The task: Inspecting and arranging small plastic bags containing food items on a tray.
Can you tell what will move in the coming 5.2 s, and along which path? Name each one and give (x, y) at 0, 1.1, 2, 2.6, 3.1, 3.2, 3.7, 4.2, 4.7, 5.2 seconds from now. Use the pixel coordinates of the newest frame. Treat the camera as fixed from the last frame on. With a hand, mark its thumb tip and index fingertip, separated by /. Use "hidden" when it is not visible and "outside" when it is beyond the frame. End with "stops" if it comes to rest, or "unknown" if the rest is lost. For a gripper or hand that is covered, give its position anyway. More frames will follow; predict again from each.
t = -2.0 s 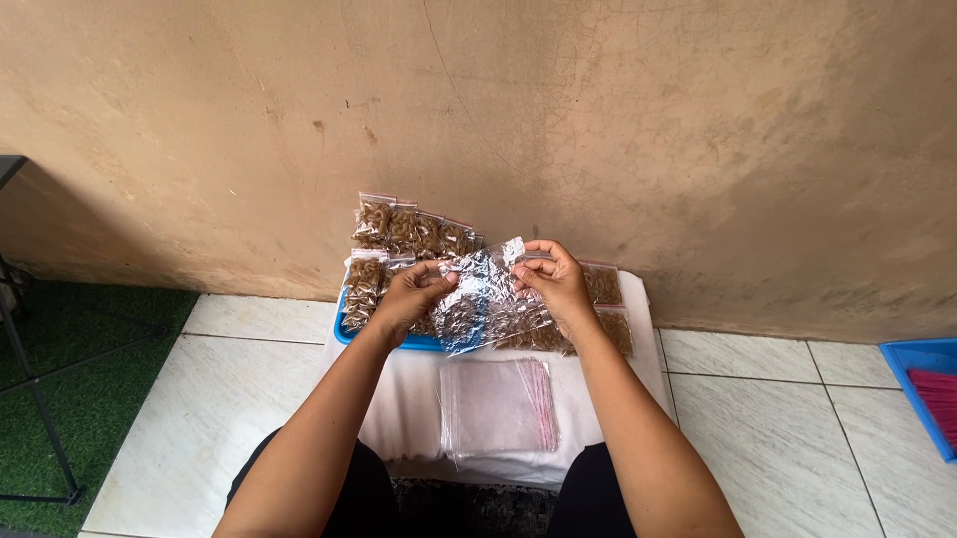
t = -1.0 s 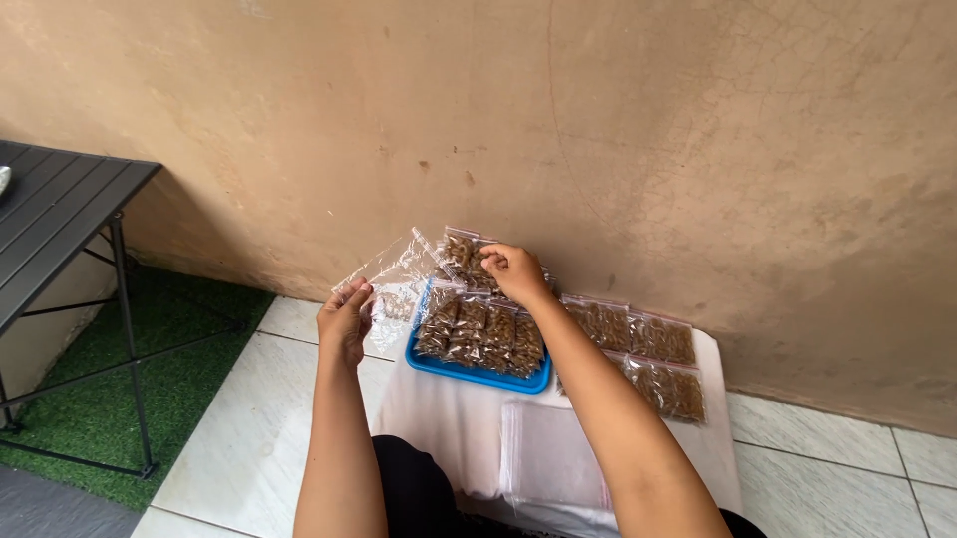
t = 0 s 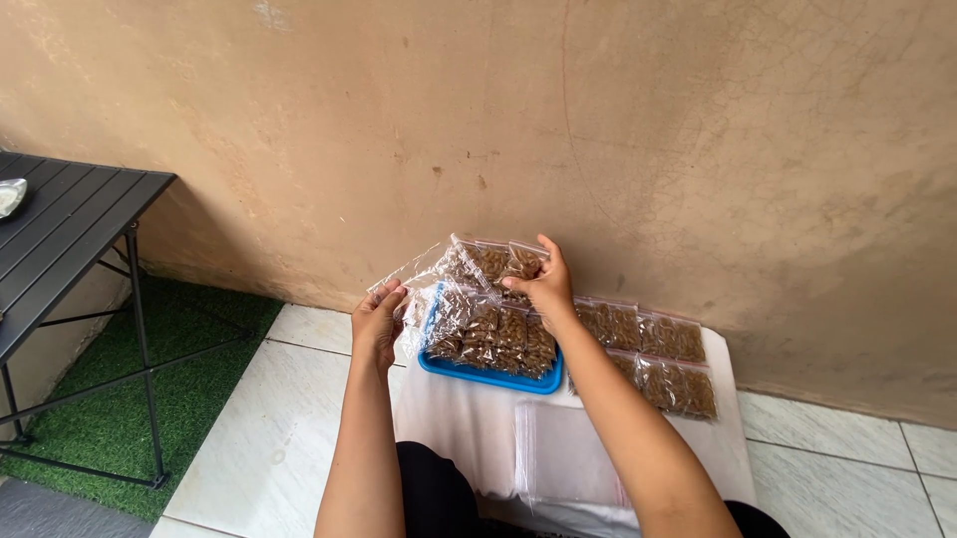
large clear zip bag: (431, 287) (538, 336) (551, 342) (575, 362) stops
small packet of brown food: (523, 266) (618, 314) (601, 333) (583, 346) (567, 340) stops
left hand: (403, 291)/(395, 284) (526, 302)/(521, 303) (531, 303)/(528, 313) (570, 346)/(562, 341) (568, 339)/(560, 337) (573, 341)/(563, 342) (561, 327)/(561, 338) (568, 340)/(563, 342) (568, 352)/(562, 336) (567, 331)/(562, 337)
right hand: (504, 286)/(544, 237) (633, 304)/(632, 301) (625, 320)/(614, 319) (596, 348)/(584, 334) (588, 348)/(585, 342) stops

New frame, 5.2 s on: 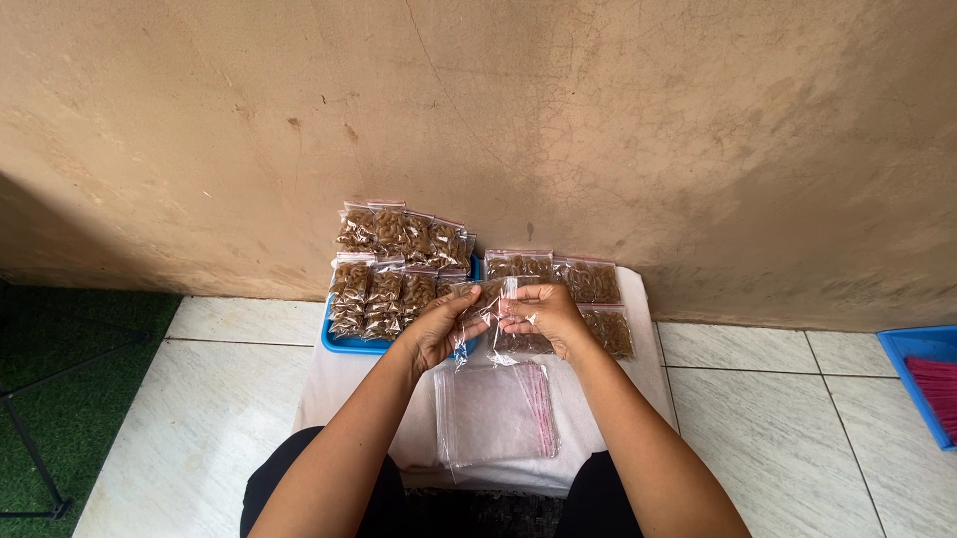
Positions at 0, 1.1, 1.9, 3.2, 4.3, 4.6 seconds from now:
large clear zip bag: (490, 318) (491, 321) (476, 301) (324, 245) (457, 294) (472, 300)
small packet of brown food: (478, 297) (470, 299) (450, 288) (293, 257) (431, 274) (448, 279)
small packet of brown food: hidden hidden hidden (396, 218) (562, 257) (561, 268)
left hand: (480, 288)/(478, 295) (477, 298)/(473, 298) (441, 258)/(452, 267) (264, 254)/(285, 249) (404, 259)/(421, 262) (427, 255)/(446, 266)
right hand: (505, 302)/(506, 303) (508, 297)/(509, 294) (532, 275)/(529, 271) (397, 234)/(397, 191) (577, 250)/(575, 247) (551, 269)/(560, 256)

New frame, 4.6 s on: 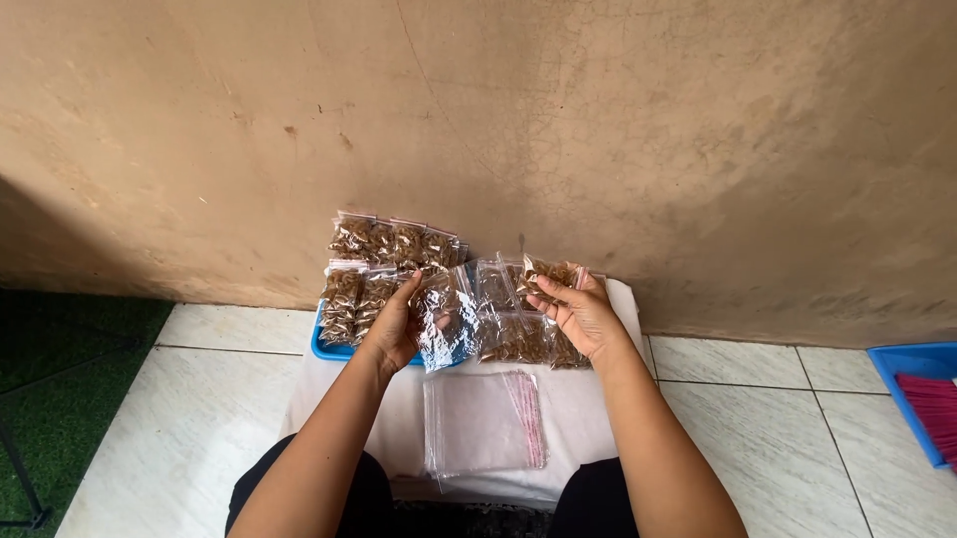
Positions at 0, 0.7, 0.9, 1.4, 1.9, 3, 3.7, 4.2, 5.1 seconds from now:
large clear zip bag: (464, 311) (458, 315) (457, 317) (462, 322) (471, 327) stops
small packet of brown food: (440, 290) (434, 292) (434, 293) (442, 297) (454, 301) (462, 300) stops
small packet of brown food: (550, 278) (531, 286) (527, 294) (509, 311) (482, 318) (473, 325) (473, 325) (476, 323) (468, 318)
left hand: (418, 266)/(438, 278) (418, 266)/(439, 279) (420, 267)/(440, 281) (427, 268)/(446, 285) (434, 272)/(462, 296) (435, 270)/(467, 299) (473, 327)/(461, 307) (468, 329)/(460, 311) (471, 334)/(461, 307)
right hand: (540, 278)/(549, 266) (539, 274)/(539, 269) (537, 280)/(535, 281) (522, 288)/(511, 288) (494, 317)/(490, 301) (493, 325)/(497, 310) (494, 326)/(489, 307) (508, 319)/(506, 303) (507, 324)/(500, 314)

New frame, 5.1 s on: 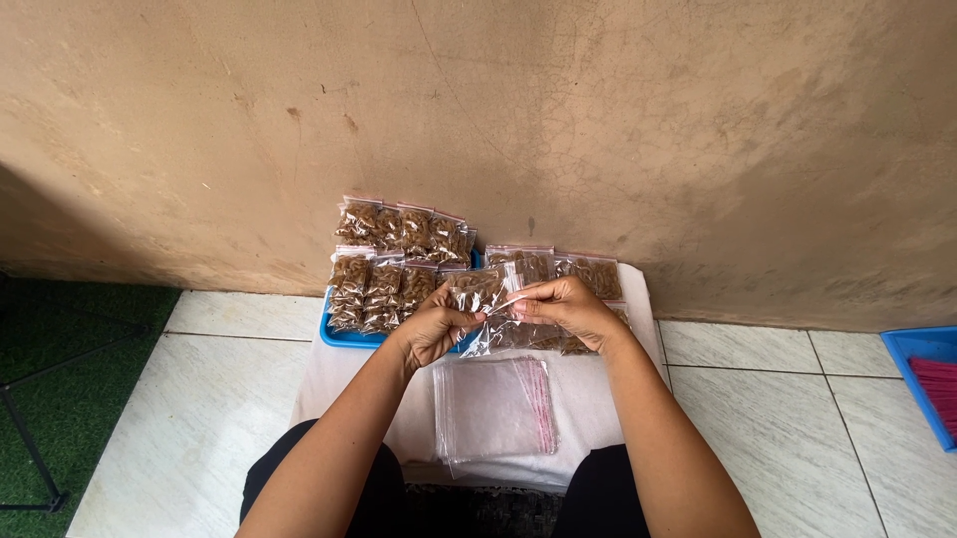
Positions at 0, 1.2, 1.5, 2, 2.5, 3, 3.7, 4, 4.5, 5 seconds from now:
large clear zip bag: (486, 308) (481, 305) (477, 304) (478, 302) (443, 284) (299, 253) (306, 248) (324, 248) (371, 261) (444, 294)
small packet of brown food: (474, 282) (462, 278) (461, 276) (459, 276) (429, 252) (270, 249) (278, 248) (293, 248) (343, 248) (427, 271)
small packet of brown food: (478, 302) (470, 300) (468, 299) (466, 296) (441, 276) (291, 262) (301, 260) (315, 259) (363, 263) (439, 291)
small packet of brown food: hidden hidden hidden hidden hidden (446, 241) (426, 222) (434, 223) (547, 258) (569, 265)
left hand: (482, 318)/(471, 290) (475, 292)/(466, 283) (470, 289)/(460, 283) (471, 293)/(459, 279) (398, 233)/(427, 245) (216, 244)/(270, 239) (223, 244)/(281, 237) (237, 240)/(299, 235) (292, 228)/(348, 234) (398, 245)/(437, 255)
right hand: (519, 308)/(512, 298) (526, 285)/(519, 275) (524, 285)/(516, 282) (522, 288)/(518, 280) (544, 266)/(540, 258) (482, 280)/(479, 277) (414, 245)/(433, 201) (420, 240)/(432, 213) (533, 259)/(537, 251) (576, 241)/(574, 240)

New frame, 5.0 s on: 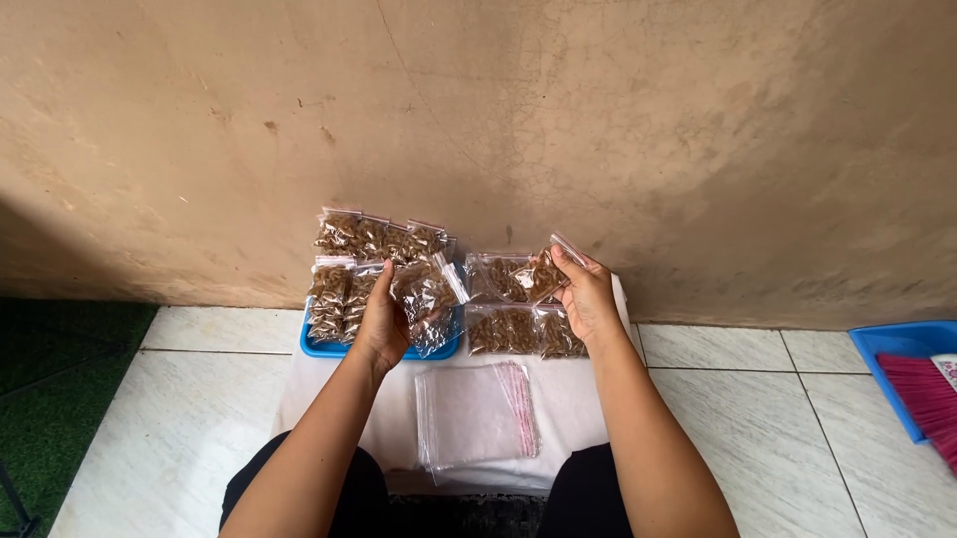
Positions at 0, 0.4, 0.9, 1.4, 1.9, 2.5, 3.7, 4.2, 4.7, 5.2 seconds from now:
large clear zip bag: (431, 300) (433, 304) (432, 303) (433, 303) (435, 305) (452, 310) stops
small packet of brown food: (414, 278) (418, 282) (419, 280) (418, 281) (419, 281) (432, 287) (439, 285) stops
small packet of brown food: (426, 297) (429, 301) (428, 301) (429, 302) (431, 302) (439, 306) (448, 305) stops
small packet of brown food: (550, 269) (548, 266) (537, 268) (531, 269) (532, 270) (498, 296) (470, 321) (467, 330) stops
left hand: (386, 253)/(424, 263) (389, 257)/(426, 265) (391, 257)/(428, 265) (391, 258)/(426, 265) (393, 256)/(431, 267) (403, 258)/(443, 276) (410, 262)/(444, 276) stops
right hand: (557, 247)/(555, 246) (559, 253)/(558, 246) (522, 276)/(537, 250) (524, 276)/(537, 252) (557, 251)/(553, 252) (516, 275)/(503, 266) (486, 323)/(488, 279) (492, 319)/(491, 275) (484, 329)/(487, 271) (480, 332)/(480, 271)

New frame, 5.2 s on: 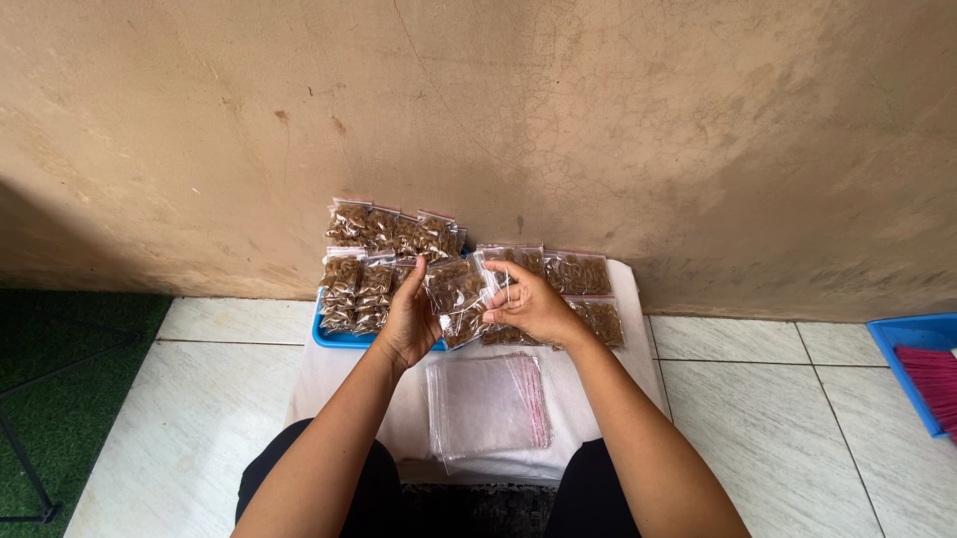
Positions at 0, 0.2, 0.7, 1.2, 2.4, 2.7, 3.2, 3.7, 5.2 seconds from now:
large clear zip bag: (467, 299) (466, 297) (467, 286) (468, 253) (475, 270) stops
small packet of brown food: (449, 276) (449, 274) (445, 267) (429, 258) (445, 286) (445, 285) (441, 288) stops
small packet of brown food: (456, 297) (457, 295) (458, 286) (456, 270) (475, 285) stops
small packet of brown food: (468, 321) (468, 318) (473, 311) (485, 282) (507, 282) stops
left hand: (418, 253)/(456, 266) (454, 291)/(448, 270) (468, 303)/(445, 265) (468, 287)/(434, 253) (472, 313)/(463, 269) (470, 310)/(466, 290) (461, 288)/(462, 285) (449, 270)/(460, 279) (471, 319)/(463, 287)
right hand: (487, 322)/(487, 260) (486, 317)/(489, 260) (492, 305)/(502, 268) (462, 299)/(469, 287) (493, 310)/(494, 296) (494, 305)/(495, 296) (491, 290)/(494, 288) (500, 273)/(494, 277) (486, 312)/(494, 290)

